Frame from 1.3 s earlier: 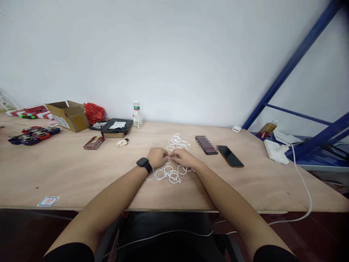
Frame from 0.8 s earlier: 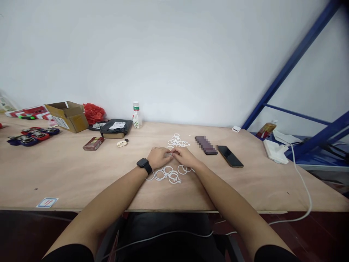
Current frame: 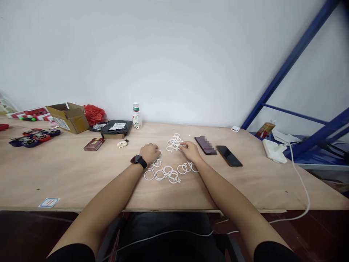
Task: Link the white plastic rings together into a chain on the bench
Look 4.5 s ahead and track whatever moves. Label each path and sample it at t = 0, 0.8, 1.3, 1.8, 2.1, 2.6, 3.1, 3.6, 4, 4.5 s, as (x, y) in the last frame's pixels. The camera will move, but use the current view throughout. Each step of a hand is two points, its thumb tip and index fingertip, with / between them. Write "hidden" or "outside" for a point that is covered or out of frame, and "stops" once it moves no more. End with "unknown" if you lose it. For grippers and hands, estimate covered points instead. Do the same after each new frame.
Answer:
white plastic ring: (157, 162) (169, 147) (170, 148) (176, 146) hidden hidden hidden hidden hidden hidden
white plastic ring: hidden hidden hidden (157, 164) (160, 161) (168, 153) (168, 153) (170, 150) (177, 145) hidden
left hand: (159, 151)/(158, 149) (167, 146)/(167, 143) (169, 148)/(170, 149) (163, 156)/(160, 157) (166, 155)/(164, 157) (171, 150)/(171, 150) (172, 150)/(172, 150) (170, 149)/(170, 149) (165, 153)/(165, 150) (161, 155)/(162, 157)
right hand: (180, 146)/(180, 144) (170, 150)/(169, 148) (171, 150)/(170, 153) (179, 145)/(178, 144) (171, 152)/(170, 151) (171, 151)/(168, 151) (172, 149)/(170, 151) (171, 149)/(169, 147) (178, 145)/(176, 141) (170, 154)/(167, 152)

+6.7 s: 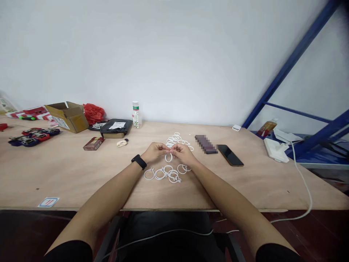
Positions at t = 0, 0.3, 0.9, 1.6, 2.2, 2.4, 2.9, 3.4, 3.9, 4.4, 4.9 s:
white plastic ring: (168, 157) (169, 156) (177, 147) hidden hidden hidden hidden hidden hidden hidden hidden
white plastic ring: hidden hidden (195, 167) (177, 165) (172, 152) (170, 152) (169, 153) (176, 148) hidden hidden hidden
white plastic ring: hidden hidden hidden hidden hidden hidden hidden (169, 164) (170, 154) (171, 155) (171, 150)
left hand: (171, 152)/(170, 151) (171, 150)/(170, 149) (176, 167)/(176, 158) (175, 162)/(174, 158) (173, 152)/(170, 154) (170, 149)/(172, 151) (171, 148)/(172, 154) (170, 161)/(167, 159) (171, 151)/(172, 149) (171, 150)/(173, 143) (171, 149)/(172, 136)
right hand: (169, 151)/(171, 151) (169, 149)/(171, 150) (180, 146)/(180, 146) (180, 161)/(176, 161) (175, 149)/(173, 147) (173, 150)/(170, 147) (173, 149)/(171, 151) (178, 147)/(177, 143) (172, 150)/(168, 148) (172, 149)/(169, 150) (175, 146)/(172, 146)

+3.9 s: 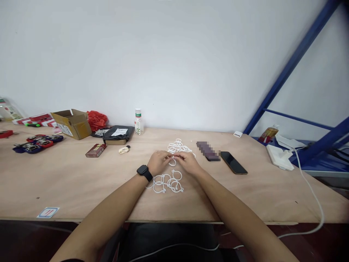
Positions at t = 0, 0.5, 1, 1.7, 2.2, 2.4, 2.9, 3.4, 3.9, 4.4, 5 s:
white plastic ring: (177, 175) (177, 175) (177, 175) (173, 170) (174, 167) (175, 163) (175, 158) (174, 160) (180, 153) hidden hidden
white plastic ring: hidden hidden hidden hidden hidden hidden hidden hidden (172, 183) (170, 166) (170, 161)
left hand: (173, 158)/(174, 156) (173, 157)/(175, 150) (174, 157)/(174, 143) (171, 162)/(170, 165) (168, 165)/(171, 165) (170, 161)/(174, 160) (171, 157)/(173, 158) (173, 158)/(174, 160) (174, 175)/(172, 167) (167, 163)/(167, 164) (167, 158)/(167, 159)
right hand: (174, 157)/(170, 155) (174, 156)/(172, 157) (177, 153)/(174, 153) (173, 159)/(171, 156) (176, 163)/(174, 165) (176, 159)/(175, 160) (174, 159)/(171, 154) (172, 163)/(168, 157) (179, 153)/(181, 144) (176, 156)/(173, 154) (173, 159)/(170, 156)

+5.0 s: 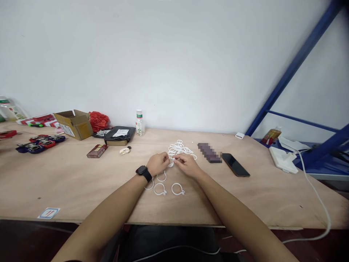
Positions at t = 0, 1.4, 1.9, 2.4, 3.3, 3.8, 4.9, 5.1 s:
white plastic ring: (171, 162) (179, 155) hidden hidden hidden hidden hidden hidden
white plastic ring: hidden (166, 173) (166, 173) (166, 173) (170, 160) (169, 165) (181, 155) (181, 155)
white plastic ring: (161, 176) (161, 176) (161, 176) (161, 176) (161, 176) (161, 176) (161, 176) (169, 177)
left hand: (168, 159)/(168, 160) (168, 158)/(170, 159) (176, 162)/(178, 158) (173, 157)/(174, 151) (168, 157)/(168, 158) (168, 163)/(171, 162) (170, 173)/(166, 169) (167, 170)/(166, 169)
right hand: (174, 160)/(171, 158) (181, 155)/(180, 157) (177, 158)/(176, 161) (180, 153)/(178, 154) (173, 162)/(172, 157) (172, 165)/(168, 163) (184, 151)/(182, 149) (184, 152)/(182, 151)

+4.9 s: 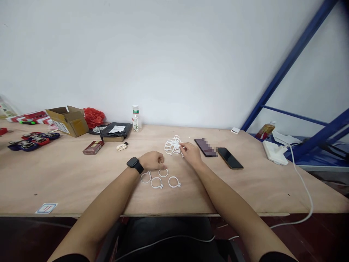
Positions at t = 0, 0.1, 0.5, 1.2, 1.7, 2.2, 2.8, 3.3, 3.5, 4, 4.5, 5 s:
white plastic ring: (156, 183) (156, 183) (156, 183) (156, 183) (156, 183) (164, 174) (170, 169) (170, 169) (170, 169) (170, 169) (168, 158) (169, 152)
white plastic ring: (173, 182) (173, 182) (173, 182) (173, 182) (173, 182) (172, 160) (170, 159) (170, 155) (171, 155) (176, 153) hidden hidden
white plastic ring: (163, 172) (163, 169) (170, 154) (170, 151) hidden hidden hidden hidden hidden hidden hidden hidden
left hand: (166, 167)/(163, 164) (164, 165)/(163, 164) (169, 154)/(169, 150) (171, 150)/(172, 151) (163, 163)/(156, 162) (164, 173)/(164, 165) (171, 155)/(172, 155) (169, 153)/(170, 153) (169, 153)/(170, 154) (169, 163)/(169, 158) (169, 162)/(166, 156) (169, 153)/(167, 152)
right hand: (181, 146)/(179, 145) (180, 147)/(178, 146) (170, 153)/(169, 152) (170, 150)/(170, 150) (171, 176)/(169, 169) (174, 158)/(173, 158) (173, 153)/(172, 154) (171, 151)/(169, 149) (171, 151)/(170, 150) (179, 146)/(178, 141) (174, 154)/(170, 151) (171, 154)/(169, 150)

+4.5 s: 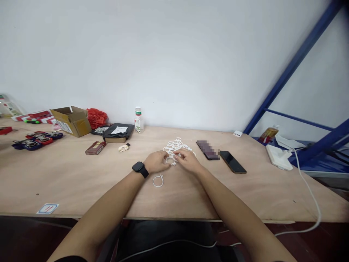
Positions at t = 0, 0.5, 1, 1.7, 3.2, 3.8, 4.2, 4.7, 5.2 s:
white plastic ring: (158, 181) (158, 181) (158, 181) (169, 161) hidden hidden hidden hidden hidden
white plastic ring: (170, 160) (172, 154) (178, 156) hidden hidden hidden hidden hidden hidden
left hand: (170, 163)/(168, 158) (171, 155)/(169, 154) (172, 162)/(167, 154) (171, 156)/(169, 158) unknown
right hand: (176, 156)/(172, 153) (173, 156)/(171, 151) (179, 150)/(176, 146) (170, 157)/(169, 156) (173, 142)/(175, 139) (174, 154)/(172, 145) (173, 154)/(172, 155) (174, 149)/(175, 152) (171, 154)/(171, 153)

